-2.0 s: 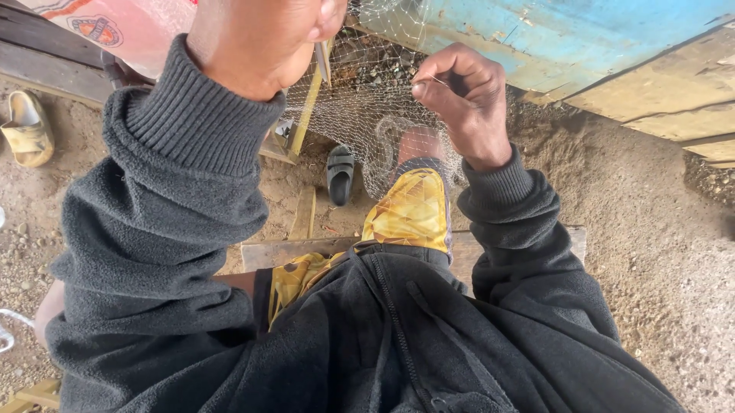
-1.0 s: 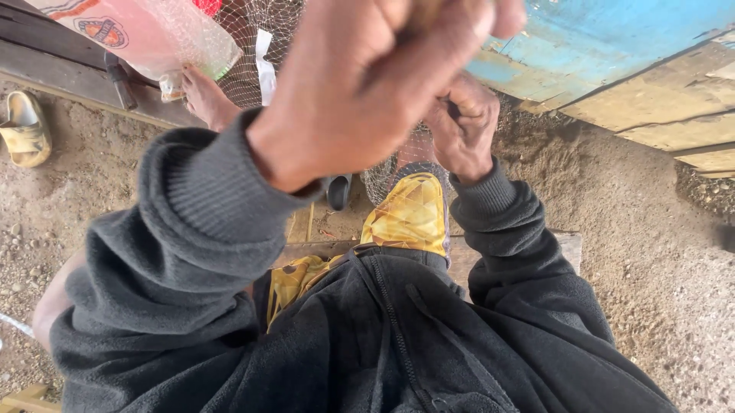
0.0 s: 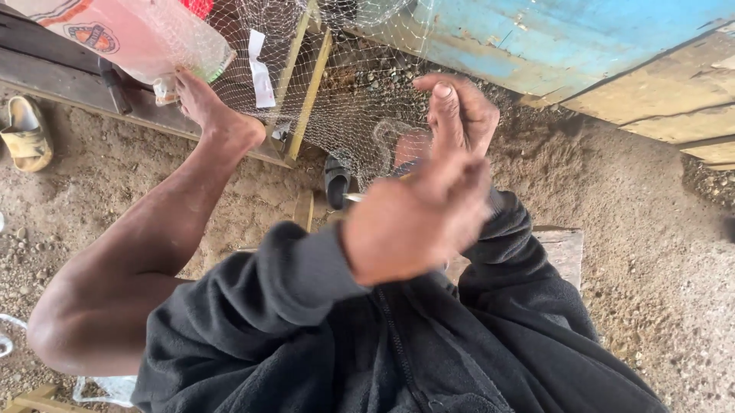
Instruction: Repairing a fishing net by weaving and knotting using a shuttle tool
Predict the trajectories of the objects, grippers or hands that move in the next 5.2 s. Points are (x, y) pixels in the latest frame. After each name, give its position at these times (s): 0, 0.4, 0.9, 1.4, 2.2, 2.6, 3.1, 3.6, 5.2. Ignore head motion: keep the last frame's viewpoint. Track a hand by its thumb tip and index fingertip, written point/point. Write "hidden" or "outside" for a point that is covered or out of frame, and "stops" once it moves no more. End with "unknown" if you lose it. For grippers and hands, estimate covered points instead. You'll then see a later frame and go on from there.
wooden netting shuttle: (402, 189) (382, 92) (383, 94) (397, 96) (362, 153) (349, 139) (391, 106) (434, 103) (485, 275)
white mesh fishing net: (345, 98) (349, 57) (343, 48) (334, 65) (344, 86) (334, 81) (309, 66) (312, 66) (344, 103)
left hand: (486, 205)/(481, 160) (378, 94)/(385, 83) (410, 98)/(410, 85) (444, 102)/(442, 87) (376, 148)/(382, 139) (391, 144)/(406, 141) (437, 119)/(463, 109) (472, 129)/(512, 103) (516, 262)/(527, 246)
right hand: (443, 91)/(418, 88) (463, 88)/(437, 84) (463, 85)/(438, 88) (443, 86)/(438, 106) (421, 109)/(404, 114) (408, 128)/(399, 139) (398, 140)/(389, 158) (391, 135)/(398, 155) (401, 126)/(380, 134)

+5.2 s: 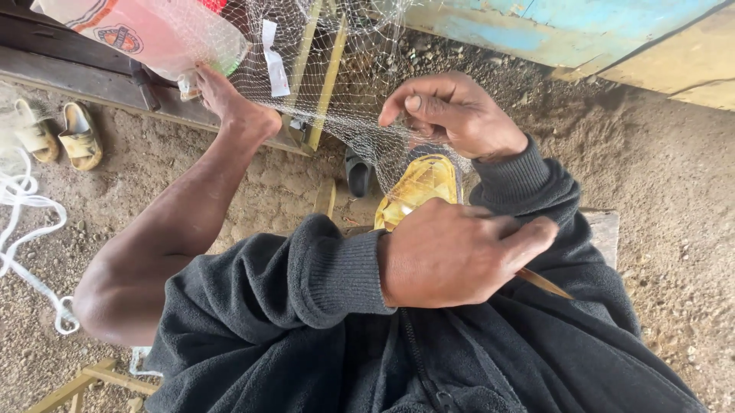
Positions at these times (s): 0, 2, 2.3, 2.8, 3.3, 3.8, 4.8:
wooden netting shuttle: (494, 259) hidden hidden hidden outside outside (497, 4)
white mesh fishing net: (345, 86) (393, 69) (414, 54) outside (334, 41) (359, 21) (371, 58)
left hand: (527, 246)/(539, 228) (280, 30)/outside unknown
right hand: (405, 106)/(384, 116) (473, 58)/(467, 58) (497, 46)/(494, 55) (455, 44)/(449, 19) (530, 3)/(518, 38) outside/(539, 21) (488, 8)/(478, 32)

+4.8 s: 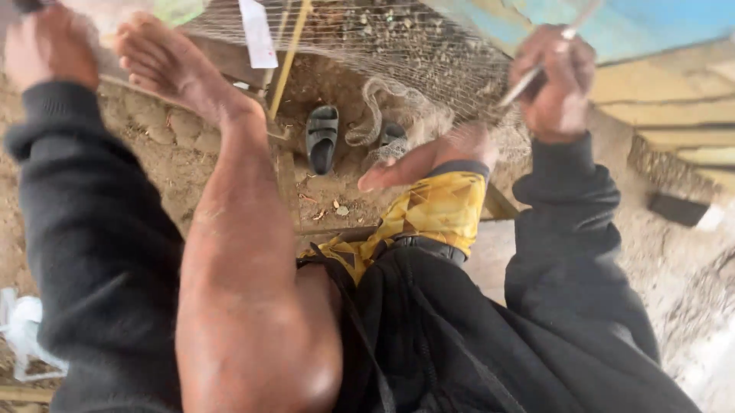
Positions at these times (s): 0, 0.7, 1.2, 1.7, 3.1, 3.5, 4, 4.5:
wooden netting shuttle: (560, 44) (485, 82) (554, 109) (582, 140) (594, 109) (597, 111) (597, 113) (597, 120)
white mesh fishing net: (390, 57) (352, 109) (391, 123) (396, 88) (324, 81) (311, 88) (326, 86) (335, 31)
left hand: (142, 92)/(111, 54) (141, 63)/(114, 68) (104, 137)/(65, 131) (61, 69)/(90, 80) (124, 87)/(131, 91) (165, 118)/(188, 141) (190, 186)/(194, 174) (164, 87)/(165, 92)
right hand: (551, 45)/(529, 66) (477, 86)/(454, 103) (547, 114)/(520, 125) (573, 145)/(554, 153) (591, 109)/(571, 119) (593, 110)/(582, 117) (591, 111)/(586, 117) (594, 120)/(577, 129)

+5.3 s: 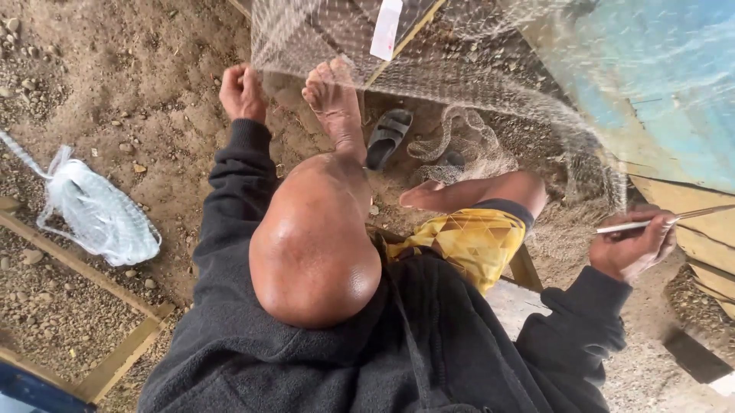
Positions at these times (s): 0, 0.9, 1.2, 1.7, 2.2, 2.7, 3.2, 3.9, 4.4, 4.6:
wooden netting shuttle: (667, 221) (665, 245) (661, 250) (689, 293) (660, 307) (672, 251) (572, 275) (583, 288) (701, 259) outside
white mesh fishing net: (448, 57) (463, 121) (463, 125) (530, 71) (530, 71) (530, 71) (530, 71) (508, 71) (491, 74) (529, 146)
left hand: (252, 66)/(254, 70) (258, 94)/(269, 95) (254, 95)/(267, 94) (266, 58)/(267, 50) (580, 325)/(630, 291) (609, 249)/(662, 236) (562, 276)/(555, 266) (582, 270)/(589, 261) (671, 279)/(679, 253) outside
right hand: (668, 219)/(646, 222) (694, 242)/(660, 238) (681, 248)/(652, 246) (676, 292)/(645, 293) (642, 286)/(647, 264) (655, 293)/(645, 221) (729, 356)/(703, 334) (455, 248)/(456, 215) (488, 184)/(535, 162) (510, 177)/(549, 152)

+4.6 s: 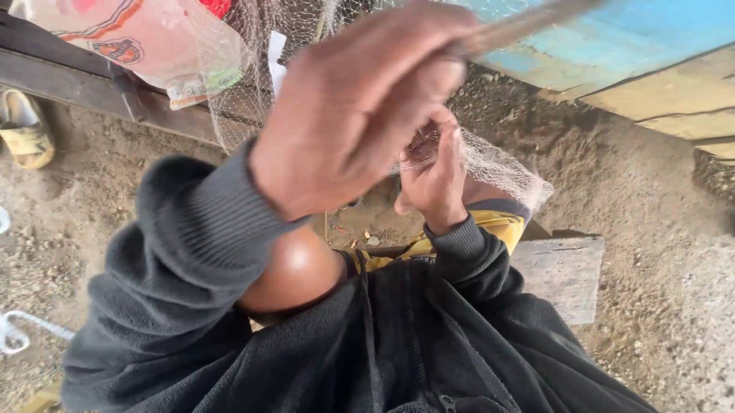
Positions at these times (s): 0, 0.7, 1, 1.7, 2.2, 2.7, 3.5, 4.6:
wooden netting shuttle: (477, 41) (277, 126) (194, 161) (369, 133) (373, 128) (436, 211) (531, 336) (400, 135)
white mesh fishing net: (402, 115) (377, 115) (379, 106) (390, 89) (392, 81) (372, 81) (356, 111) (369, 85)
right hand: (419, 147)/(435, 111) (436, 150)/(416, 129) (428, 134)/(418, 120) (411, 125)/(411, 120) (411, 140)/(409, 138) (425, 162)/(412, 134) (443, 125)/(418, 115) (440, 133)/(419, 126)

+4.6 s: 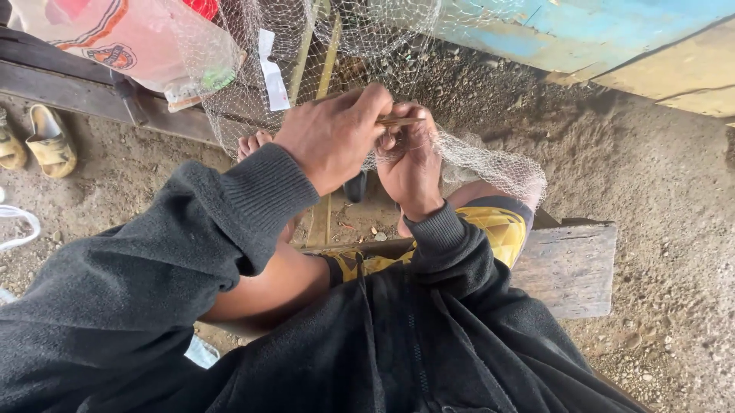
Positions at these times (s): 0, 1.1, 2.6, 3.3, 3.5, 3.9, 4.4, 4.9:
wooden netting shuttle: (379, 120) (375, 169) (398, 229) (413, 226) (412, 230) (416, 230) stops
white mesh fishing net: (339, 69) (338, 88) (325, 104) (328, 106) (328, 105) (331, 105) (335, 100) (335, 101)
left hand: (374, 123)/(383, 117) (371, 162)/(383, 158) (420, 228)/(429, 206) (439, 225)/(453, 197) (439, 231)/(452, 201) (441, 233)/(458, 204) (441, 230)/(460, 197) (444, 233)/(463, 200)
right hand: (419, 115)/(399, 110) (421, 118)/(395, 118) (389, 139)/(395, 133) (395, 136)/(399, 131) (393, 135)/(397, 131) (393, 139)/(401, 131) (397, 135)/(405, 129) (398, 134)/(402, 132)

